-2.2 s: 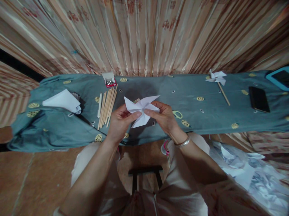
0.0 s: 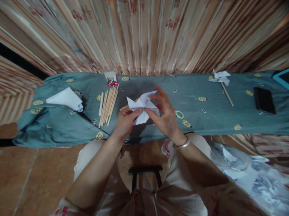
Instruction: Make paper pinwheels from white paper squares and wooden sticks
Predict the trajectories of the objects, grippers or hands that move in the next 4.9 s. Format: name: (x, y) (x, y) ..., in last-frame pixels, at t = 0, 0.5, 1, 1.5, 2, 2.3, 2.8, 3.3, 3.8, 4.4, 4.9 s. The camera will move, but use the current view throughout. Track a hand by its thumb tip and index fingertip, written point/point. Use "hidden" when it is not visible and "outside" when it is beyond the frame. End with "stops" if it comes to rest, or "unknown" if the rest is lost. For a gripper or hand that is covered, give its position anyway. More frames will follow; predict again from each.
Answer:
white paper pinwheel: (144, 108) (143, 108) (142, 107) (137, 103) (143, 106) (144, 109) (144, 110) (144, 109) (141, 107) (129, 100) (129, 100)
left hand: (147, 109)/(143, 108) (146, 110)/(143, 107) (145, 108)/(142, 107) (140, 105)/(137, 104) (143, 109)/(141, 106) (149, 111)/(146, 109) (150, 111)/(146, 109) (149, 112)/(145, 108) (144, 109)/(140, 107) (131, 103)/(127, 101) (130, 102)/(127, 103)
right hand: (147, 110)/(149, 100) (146, 110)/(142, 112) (146, 110)/(146, 112) (153, 106)/(153, 106) (148, 107)/(149, 108) (147, 108)/(149, 109) (146, 107)/(148, 110) (147, 107)/(148, 109) (154, 101)/(152, 100) (153, 114)/(152, 116) (150, 119)/(148, 121)

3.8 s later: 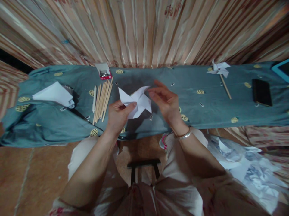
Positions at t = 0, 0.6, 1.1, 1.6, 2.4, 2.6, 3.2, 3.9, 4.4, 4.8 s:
white paper pinwheel: (136, 101) (122, 95) (121, 94) (125, 96) (134, 101) (135, 101) stops
left hand: (138, 104)/(135, 101) (124, 98)/(120, 95) (123, 96)/(120, 98) (125, 98)/(123, 97) (137, 102)/(134, 100) (138, 103)/(136, 100) (139, 104)/(136, 103) (139, 104)/(137, 101) stops
right hand: (150, 94)/(148, 94) (149, 109)/(148, 111) (146, 114)/(144, 116) (145, 115)/(143, 116) (143, 107)/(142, 108) (140, 106)/(139, 109) stops

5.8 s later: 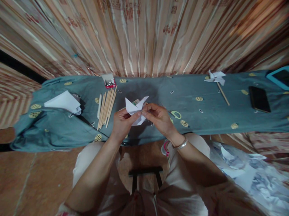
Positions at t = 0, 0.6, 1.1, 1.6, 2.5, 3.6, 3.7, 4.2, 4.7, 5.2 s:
right hand: (141, 113)/(143, 113) (142, 112)/(145, 107) (142, 112)/(146, 106) (142, 111)/(146, 105) (141, 111)/(147, 107) (141, 110)/(149, 95) (143, 109)/(150, 95) (142, 110)/(147, 100) (142, 111)/(145, 102) (142, 111)/(145, 103)

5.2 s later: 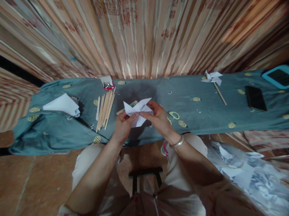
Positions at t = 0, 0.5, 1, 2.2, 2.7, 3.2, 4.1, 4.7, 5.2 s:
white paper pinwheel: (139, 112) (140, 113) (139, 112) (142, 115) (164, 101) (161, 104) (159, 105) (161, 108) (148, 138)
thin wooden stick: hidden hidden hidden hidden hidden hidden (106, 110) (105, 106) (150, 153)
small metal thumbtack: (139, 113) (140, 114) (139, 113) hidden (164, 102) (162, 104) (159, 106) (162, 108) hidden
left hand: (142, 113)/(140, 110) (143, 114)/(140, 112) (142, 114)/(140, 111) (143, 119)/(140, 116) (114, 110)/(115, 107) (111, 108)/(112, 104) (112, 108)/(111, 107) (107, 106)/(107, 104) (152, 144)/(151, 146)
right hand: (140, 113)/(142, 105) (140, 115)/(142, 106) (140, 114)/(142, 106) (141, 116)/(142, 114) (165, 103)/(165, 101) (163, 105)/(162, 104) (161, 106)/(160, 105) (163, 109)/(161, 107) (149, 137)/(148, 137)

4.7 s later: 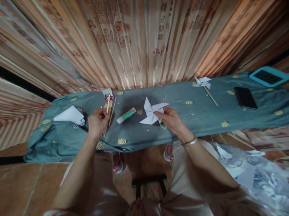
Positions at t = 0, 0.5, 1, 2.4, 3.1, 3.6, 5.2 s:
white paper pinwheel: (153, 112) (144, 140) (144, 138) (142, 135) (143, 135) (143, 134) (143, 131)
thin wooden stick: (107, 114) (147, 154) (145, 148) (141, 146) (142, 147) (142, 147) (143, 156)
left hand: (108, 114)/(108, 112) (148, 145)/(148, 148) (148, 146)/(147, 150) (143, 144)/(144, 148) (143, 145)/(144, 149) (143, 145)/(144, 149) (147, 149)/(146, 150)
right hand: (154, 113)/(154, 112) (144, 139)/(144, 139) (148, 136)/(144, 138) (147, 135)/(143, 133) (148, 135)/(143, 132) (147, 135)/(143, 133) (143, 133)/(145, 132)

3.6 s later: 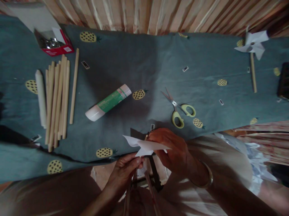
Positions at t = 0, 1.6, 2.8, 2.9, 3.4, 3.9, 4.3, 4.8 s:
white paper pinwheel: (146, 146) (142, 132) (140, 132) (141, 131) (140, 132) (141, 132) (145, 147) (155, 196)
thin wooden stick: (140, 158) (143, 175) (144, 177) (144, 177) (143, 176) (139, 186) (132, 180) (135, 173)
left hand: (143, 159)/(142, 157) (150, 165)/(149, 166) (152, 173)/(150, 165) (152, 175)/(150, 165) (152, 168)/(149, 165) (149, 186)/(148, 169) (139, 177)/(140, 174) (132, 179)/(135, 188)
right hand: (154, 146)/(146, 144) (142, 137)/(145, 133) (144, 133)/(143, 132) (144, 133)/(143, 131) (143, 135)/(142, 133) (144, 135)/(142, 133) (147, 146)/(145, 142) (172, 191)/(162, 201)

